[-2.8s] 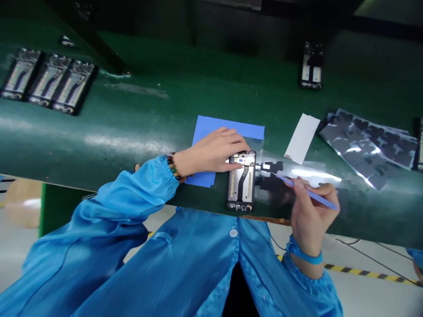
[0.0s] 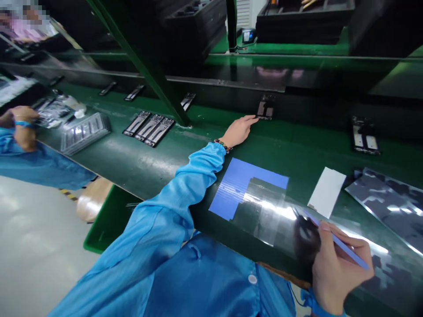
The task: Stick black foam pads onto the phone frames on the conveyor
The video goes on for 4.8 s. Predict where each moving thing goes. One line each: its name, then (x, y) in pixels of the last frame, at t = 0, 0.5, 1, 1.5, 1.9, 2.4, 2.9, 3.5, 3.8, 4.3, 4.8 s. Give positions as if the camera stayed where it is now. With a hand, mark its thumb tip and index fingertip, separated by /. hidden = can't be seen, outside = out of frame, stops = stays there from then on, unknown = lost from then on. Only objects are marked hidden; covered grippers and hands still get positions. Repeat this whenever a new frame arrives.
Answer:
blue tweezers: (334, 238) (335, 239) (334, 238) (332, 199) (281, 183) (305, 221) (303, 221) (336, 242) (383, 264) outside (349, 250)
phone frame: (159, 131) (164, 133) (179, 144) (259, 221) (265, 230) (265, 230) (265, 230) (261, 227) (262, 227) (260, 221) (264, 227)
black foam pad: hidden hidden hidden hidden hidden hidden hidden hidden (408, 282) (367, 265) (299, 220)
left hand: (249, 126)/(258, 120) (173, 139)/(167, 136) (182, 147)/(175, 141) (271, 207)/(272, 189) (267, 212)/(271, 198) (264, 209)/(271, 200) (263, 211)/(267, 210) (262, 211)/(264, 210) (283, 228)/(288, 227) (329, 305)/(347, 275) (267, 208)/(272, 207)
right hand: (322, 224)/(335, 238) (318, 221)/(334, 235) (321, 222)/(332, 235) (332, 194)/(332, 198) (271, 177)/(281, 184) (295, 211)/(310, 223) (292, 212)/(304, 225) (321, 228)/(334, 243) (368, 253)/(384, 268) outside (336, 237)/(356, 259)

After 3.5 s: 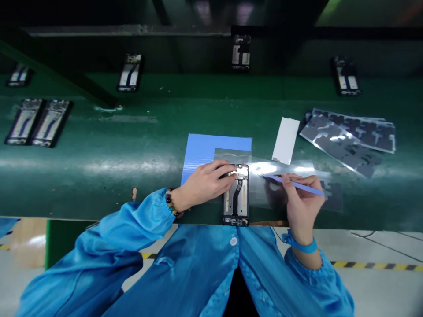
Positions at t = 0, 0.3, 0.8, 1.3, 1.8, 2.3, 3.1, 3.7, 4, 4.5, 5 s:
blue tweezers: (294, 184) (326, 187) (361, 198) (303, 187) (284, 193) (272, 192) (271, 182) (271, 182) (291, 180) (296, 175) (275, 167)
black foam pad: hidden (341, 193) (316, 191) (264, 177) (249, 181) (236, 187) (238, 185) stops
left hand: (231, 181)/(234, 179) (252, 190)/(256, 187) (294, 230)/(304, 203) (235, 177)/(240, 173) (235, 178)/(243, 167) (236, 176)/(243, 174) (232, 177)/(241, 167) (232, 177)/(240, 171) (231, 179)/(245, 172) (231, 179)/(245, 170) (231, 179)/(242, 173)
right hand: (282, 178)/(293, 185) (316, 184)/(326, 189) (352, 191)/(368, 201) (294, 180)/(309, 191) (275, 185)/(290, 196) (263, 186)/(278, 196) (260, 176)/(275, 184) (260, 176)/(275, 183) (280, 174)/(293, 182) (293, 169)/(298, 174) (264, 164)/(279, 167)

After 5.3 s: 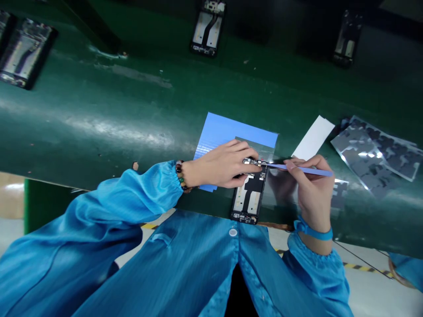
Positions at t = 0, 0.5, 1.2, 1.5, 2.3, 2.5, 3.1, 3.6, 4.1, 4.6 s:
blue tweezers: (299, 169) (303, 160) (318, 178) (292, 181) (328, 171) (328, 171) (270, 223) (266, 223) (316, 203) (318, 197)
phone frame: (249, 191) (249, 192) (250, 191) (248, 191) (248, 191) (248, 191) (250, 187) (250, 189) (245, 194) (236, 45)
black foam pad: (254, 183) (254, 184) (255, 183) (254, 182) (254, 182) (254, 182) (255, 180) (255, 182) (251, 188) (257, 40)
left hand: (246, 174)/(259, 170) (245, 176)/(263, 167) (253, 173)/(262, 161) (241, 154)/(245, 152) (281, 161)/(288, 156) (281, 159)/(290, 155) (231, 220)/(233, 218) (232, 220)/(232, 218) (227, 228)/(230, 226) (212, 70)/(208, 65)
right hand: (286, 164)/(299, 170) (293, 156)/(308, 162) (318, 173)/(319, 175) (289, 176)/(298, 177) (322, 163)/(331, 171) (324, 161)/(331, 169) (259, 220)/(269, 226) (256, 219)/(265, 224) (307, 197)/(316, 206) (310, 188)/(313, 194)

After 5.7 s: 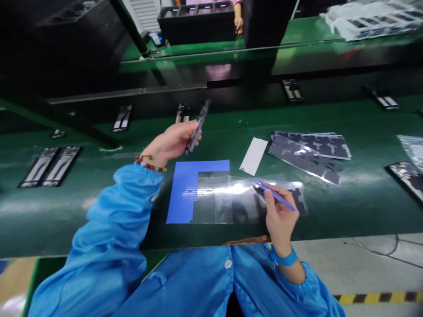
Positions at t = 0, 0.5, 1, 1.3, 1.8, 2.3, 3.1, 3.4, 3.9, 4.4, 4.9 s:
blue tweezers: (276, 195) (248, 169) (216, 171) (237, 177) (237, 194) (237, 194) (335, 203) (324, 196) (245, 204) stops
phone frame: (198, 126) (209, 213) (209, 216) (206, 214) (206, 213) (208, 213) (210, 208) (210, 208) (208, 213) stops
black foam pad: (298, 201) (298, 201) (298, 201) (298, 201) (298, 201) (298, 201) (299, 200) (288, 194) (220, 204) stops
left hand: (201, 122)/(199, 128) (217, 197)/(219, 182) (217, 200)/(218, 187) (215, 198)/(215, 186) (211, 198)/(215, 190) (211, 199)/(216, 196) (289, 237)/(290, 211) (258, 215)/(259, 198) (211, 199)/(217, 187) stops
right hand: (268, 192)/(271, 190) (241, 165)/(249, 167) (206, 169)/(218, 170) (228, 174)/(243, 179) (228, 190)/(241, 196) (227, 191)/(239, 196) (321, 198)/(343, 206) (310, 192)/(328, 199) (235, 198)/(248, 206) stops

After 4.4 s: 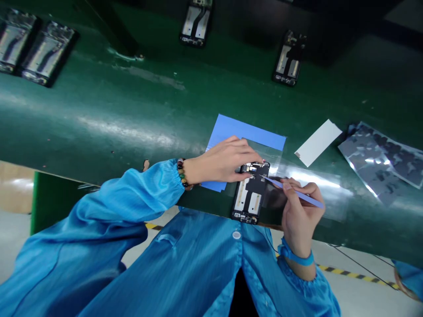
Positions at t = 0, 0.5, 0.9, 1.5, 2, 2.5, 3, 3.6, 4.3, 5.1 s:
blue tweezers: (294, 192) (295, 192) (293, 192) (352, 188) (338, 179) (335, 177) (337, 176) (274, 235) (317, 223) (323, 205)
phone frame: (251, 192) (250, 191) (251, 191) (250, 191) (248, 191) (248, 191) (248, 191) (251, 186) (247, 188) (302, 50)
black foam pad: (256, 182) (256, 182) (255, 183) (255, 184) (253, 183) (253, 183) (253, 183) (255, 179) (252, 180) (306, 43)
white sticker backing sheet: (318, 143) (318, 143) (318, 143) (318, 143) (308, 137) stops
left hand: (251, 173)/(262, 164) (250, 174)/(261, 164) (251, 174)/(259, 164) (258, 176)/(268, 172) (284, 166)/(293, 160) (283, 165)/(293, 160) (282, 163)/(295, 159) (237, 222)/(239, 212) (234, 220)/(235, 222) (275, 72)/(276, 63)
right hand: (285, 183)/(297, 196) (286, 183)/(298, 196) (284, 183)/(295, 196) (354, 184)/(347, 191) (329, 170)/(339, 180) (326, 168)/(336, 179) (331, 169)/(342, 181) (263, 227)/(275, 239) (303, 210)/(316, 222) (316, 193)/(319, 201)

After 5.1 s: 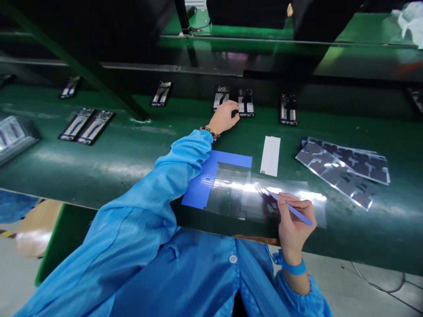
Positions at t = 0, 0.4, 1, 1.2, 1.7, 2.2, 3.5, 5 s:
blue tweezers: (290, 208) (287, 206) (292, 166) (275, 164) (239, 166) (260, 190) (297, 178) (294, 177)
phone frame: (221, 97) (226, 89) (224, 203) (231, 203) (232, 208) stops
left hand: (238, 114)/(239, 109) (239, 92)/(227, 94) (235, 193)/(238, 170) (237, 189)/(240, 176) (235, 190)/(236, 181) (231, 190)/(237, 180) (258, 188)/(262, 179) (258, 185)/(263, 175)
right hand: (280, 197)/(287, 206) (281, 196)/(286, 204) (296, 160)/(291, 164) (268, 159)/(273, 164) (229, 163)/(237, 166) (250, 186)/(262, 193) (284, 172)/(299, 179) (284, 172)/(295, 179)

